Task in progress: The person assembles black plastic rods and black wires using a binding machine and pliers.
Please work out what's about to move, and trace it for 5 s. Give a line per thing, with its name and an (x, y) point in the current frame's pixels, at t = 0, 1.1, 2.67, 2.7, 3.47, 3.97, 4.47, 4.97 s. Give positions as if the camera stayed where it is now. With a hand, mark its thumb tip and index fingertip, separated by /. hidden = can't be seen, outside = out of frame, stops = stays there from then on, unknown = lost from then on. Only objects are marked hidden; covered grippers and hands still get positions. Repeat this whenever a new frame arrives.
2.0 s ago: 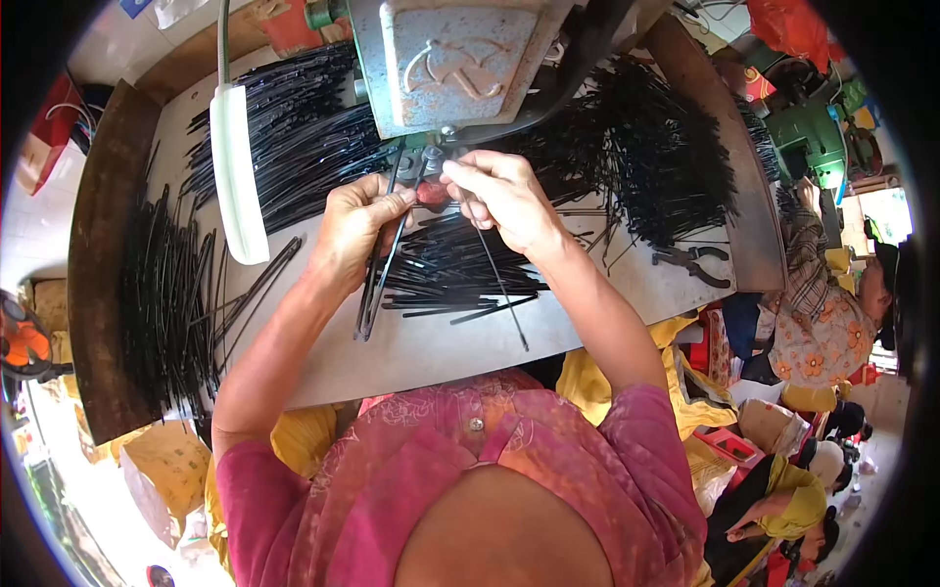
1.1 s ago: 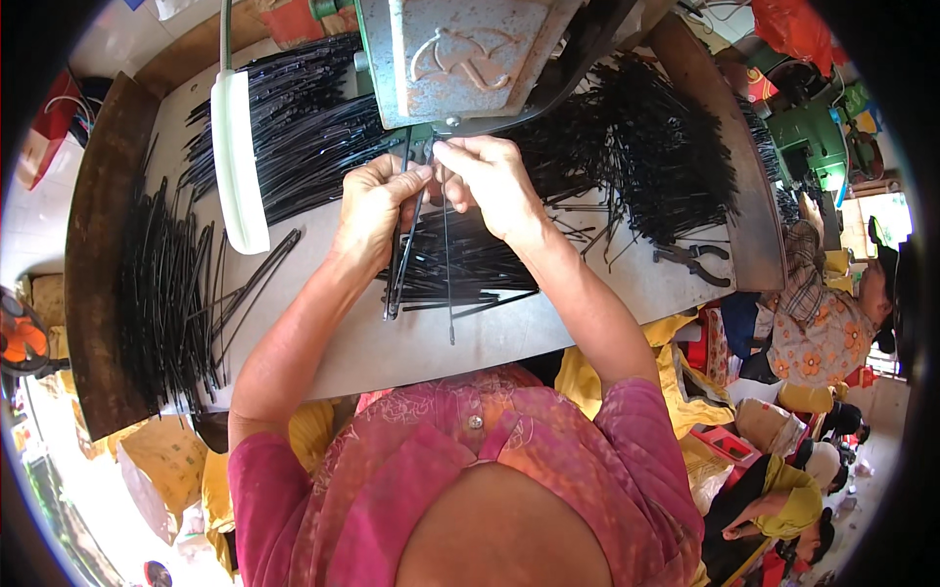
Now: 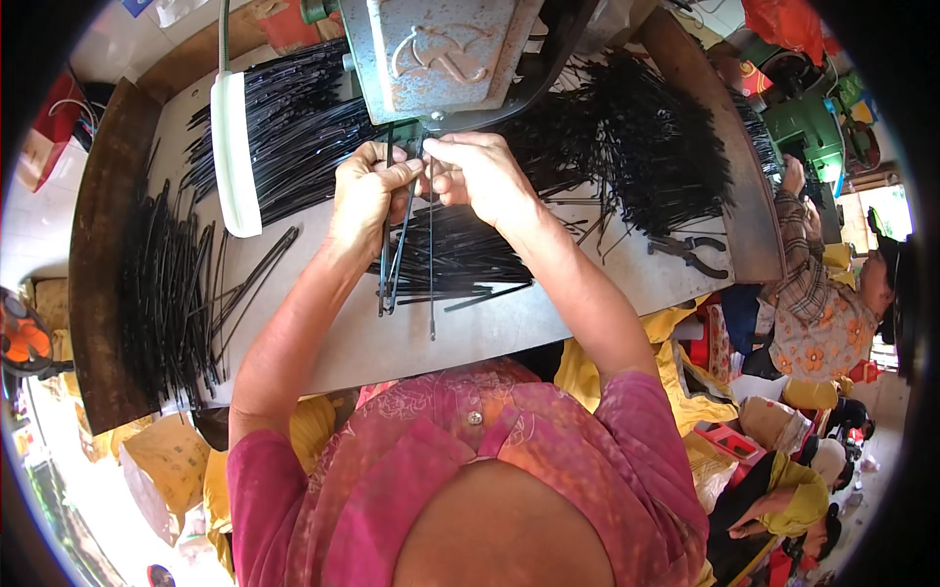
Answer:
thin black wire: (432, 245) (454, 246) (439, 250) (439, 250) (441, 249) (418, 254) hidden hidden
left hand: (417, 159)/(403, 159) (419, 165)/(403, 160) (423, 170)/(406, 167) (423, 170)/(406, 166) (424, 167)/(407, 164) (410, 161)/(396, 158) (311, 285)/(303, 264) (658, 371)/(652, 350)
right hand: (433, 142)/(429, 158) (438, 150)/(437, 169) (432, 156)/(430, 168) (432, 157)/(431, 168) (434, 153)/(429, 165) (462, 154)/(455, 163) (675, 115)/(664, 119) unknown

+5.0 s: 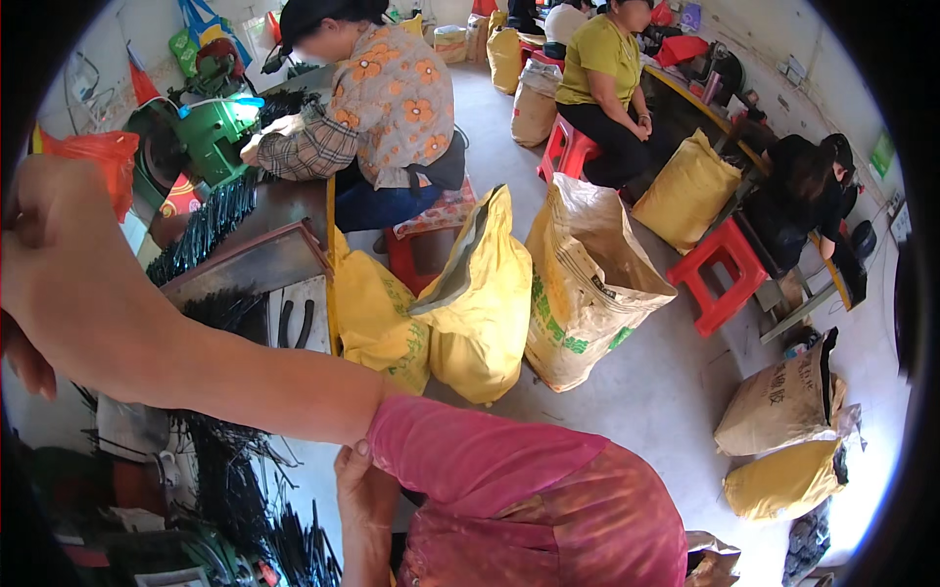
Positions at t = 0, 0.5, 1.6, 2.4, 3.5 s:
left hand: (366, 443)/(372, 412) (380, 434)/(403, 409) (386, 428)/(383, 379) (389, 438)/(375, 384) (452, 469)/(425, 413)

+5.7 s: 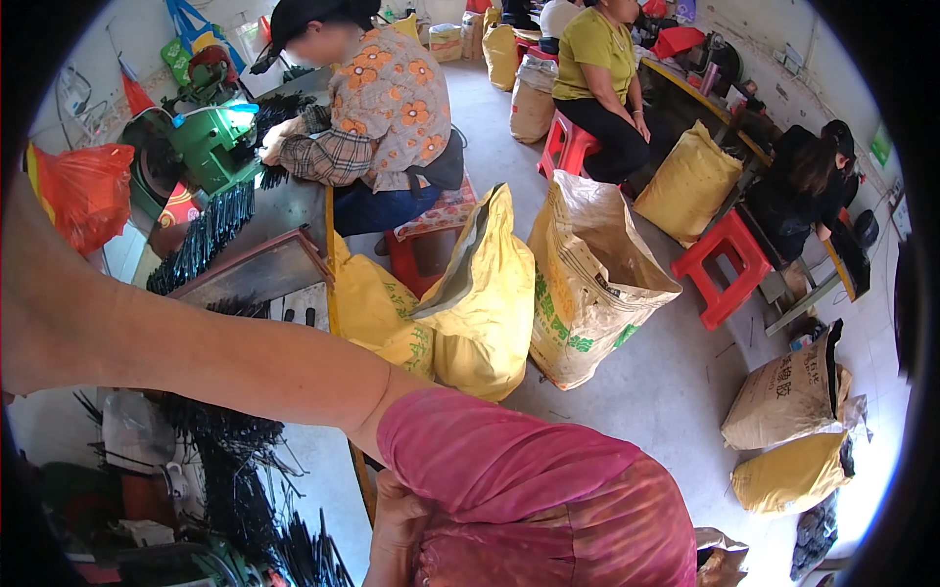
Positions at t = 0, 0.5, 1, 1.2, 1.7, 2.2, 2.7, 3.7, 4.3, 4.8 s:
pile of short black rods: (313, 556) (313, 556) (313, 556) (313, 556) (313, 556) (313, 556) (313, 556) (321, 567) (296, 571) outside
short black rod: hidden hidden hidden hidden hidden hidden (345, 563) (345, 563) (345, 563) (337, 585)
left hand: (427, 506)/(426, 460) (356, 469)/(375, 419) (428, 497)/(432, 453) (367, 454)/(384, 416) (408, 471)/(428, 438) (294, 465)/(361, 404) (389, 472)/(386, 438) outside (323, 586)/outside outside

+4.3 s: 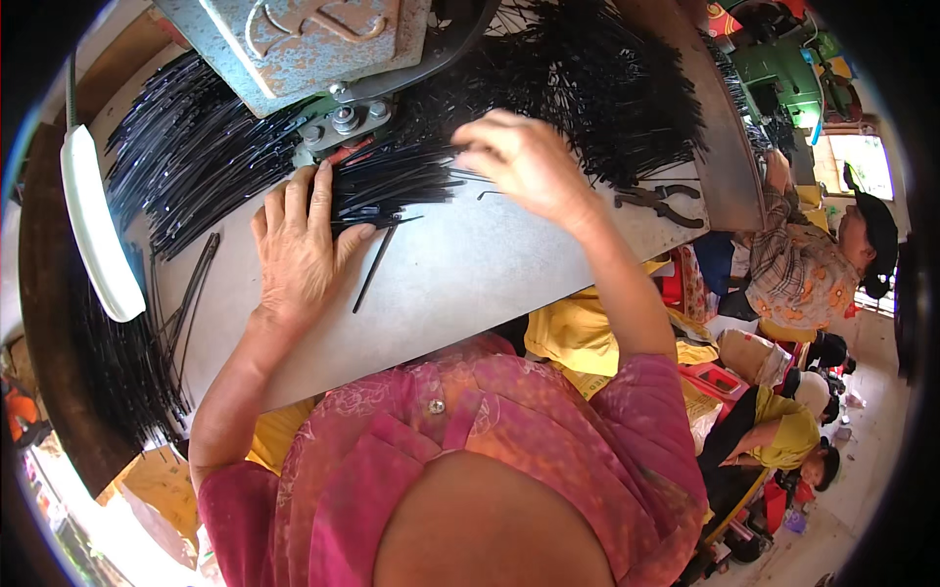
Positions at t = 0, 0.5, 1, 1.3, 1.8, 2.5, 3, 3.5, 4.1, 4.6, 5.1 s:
pile of short black rods: (382, 182) (356, 203) stops
folded black umbrella rib assembly: hidden hidden (249, 190) (310, 199) (297, 173) (291, 156) (288, 160) (225, 165) (294, 169) (314, 209) (293, 179)
short black hooked wire: hidden hidden (482, 119) (371, 165) (381, 121) (371, 126) (364, 127) (418, 127) (368, 124) (369, 213) hidden
left hand: (356, 223)/(319, 160) (354, 270)/(358, 264) (262, 193)/(269, 173) (327, 187)/(333, 190) (326, 169)/(325, 162) (318, 146)/(317, 132) (322, 152)/(318, 136) (239, 165)/(239, 148) (319, 155)/(317, 140) (349, 215)/(338, 225) (330, 170)/(319, 157)
right hand: (463, 165)/(464, 140) (520, 130)/(503, 118) (499, 102)/(498, 103) (429, 120)/(415, 130) (386, 137)/(378, 145) (377, 132)/(372, 137) (371, 130)/(367, 137) (430, 101)/(419, 113) (413, 105)/(408, 112) (398, 222)/(404, 225) (387, 166)/(390, 169)

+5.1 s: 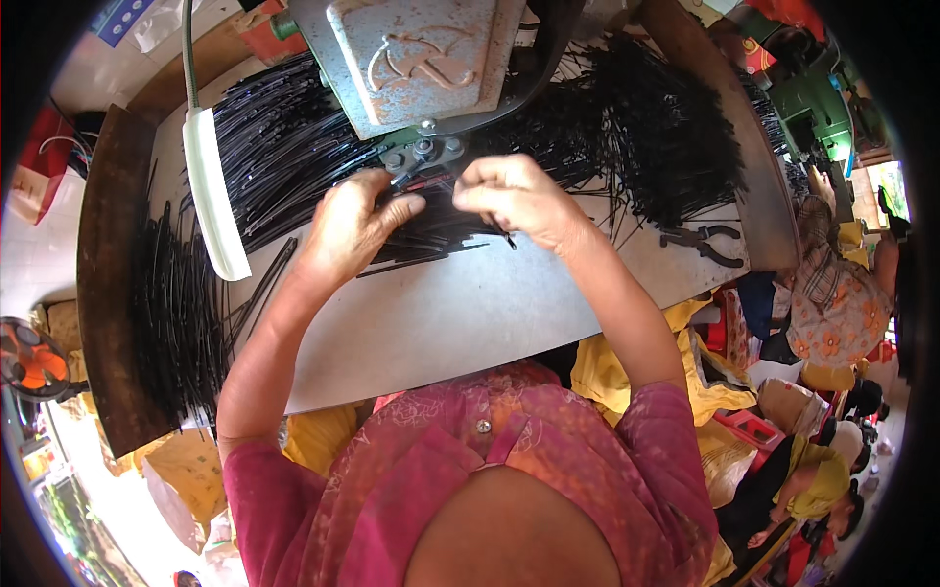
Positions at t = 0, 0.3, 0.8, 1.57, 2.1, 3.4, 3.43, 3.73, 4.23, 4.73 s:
folded black umbrella rib assembly: (374, 198) (369, 184) (374, 180) (408, 202) (419, 146) (414, 139) (414, 139) (392, 170) (308, 254) (376, 247)
left hand: (410, 194)/(399, 182) (389, 180)/(393, 154) (394, 179)/(399, 154) (410, 220)/(404, 211) (387, 139)/(403, 150) (388, 137)/(404, 147) (386, 135)/(402, 145) (338, 145)/(350, 155) (314, 180)/(320, 189) (403, 185)/(406, 180)
right hand: (460, 196)/(461, 198) (456, 160)/(461, 174) (450, 158)/(452, 172) (438, 161)/(434, 170) (496, 114)/(476, 115) (531, 131)/(522, 145) (538, 135)/(529, 150) (438, 224)/(439, 205) (431, 222)/(423, 211) (446, 156)/(444, 160)

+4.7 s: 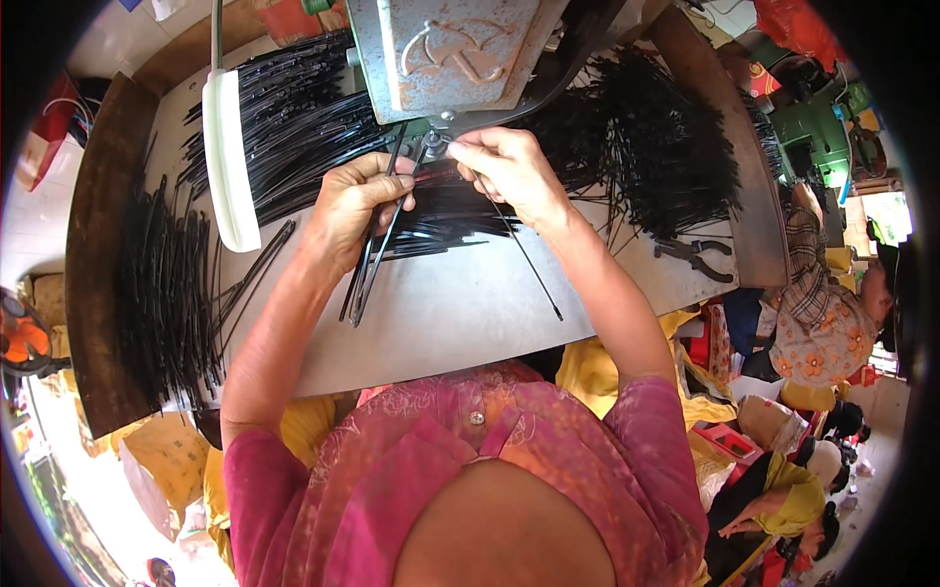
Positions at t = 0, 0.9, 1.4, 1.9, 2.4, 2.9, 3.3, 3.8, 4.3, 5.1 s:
pile of short black rods: (445, 216) (445, 216) (445, 216) (445, 216) (445, 216) (445, 216) (445, 216) (445, 216) (444, 217) (470, 215)
folded black umbrella rib assembly: (376, 235) (380, 230) (380, 231) (403, 229) (392, 224) (408, 228) (401, 228) (229, 287) (239, 292) hidden
thin black wire: (513, 235) (513, 231) (494, 251) (450, 246) (456, 246) (451, 245) (431, 250) hidden hidden hidden
left hand: (409, 175)/(413, 170) (414, 178)/(417, 165) (414, 181)/(405, 194) (428, 166)/(421, 176) (427, 168)/(417, 179) (429, 164)/(424, 175) (428, 165)/(413, 160) (241, 238)/(229, 219) (382, 259)/(358, 198) (440, 241)/(429, 209)
right hand: (455, 150)/(451, 154) (446, 140)/(444, 152) (454, 156)/(452, 170) (444, 142)/(438, 154) (445, 144)/(441, 161) (445, 138)/(443, 158) (503, 145)/(498, 149) (555, 171)/(555, 163) (557, 169)/(549, 156) (548, 145)/(554, 141)

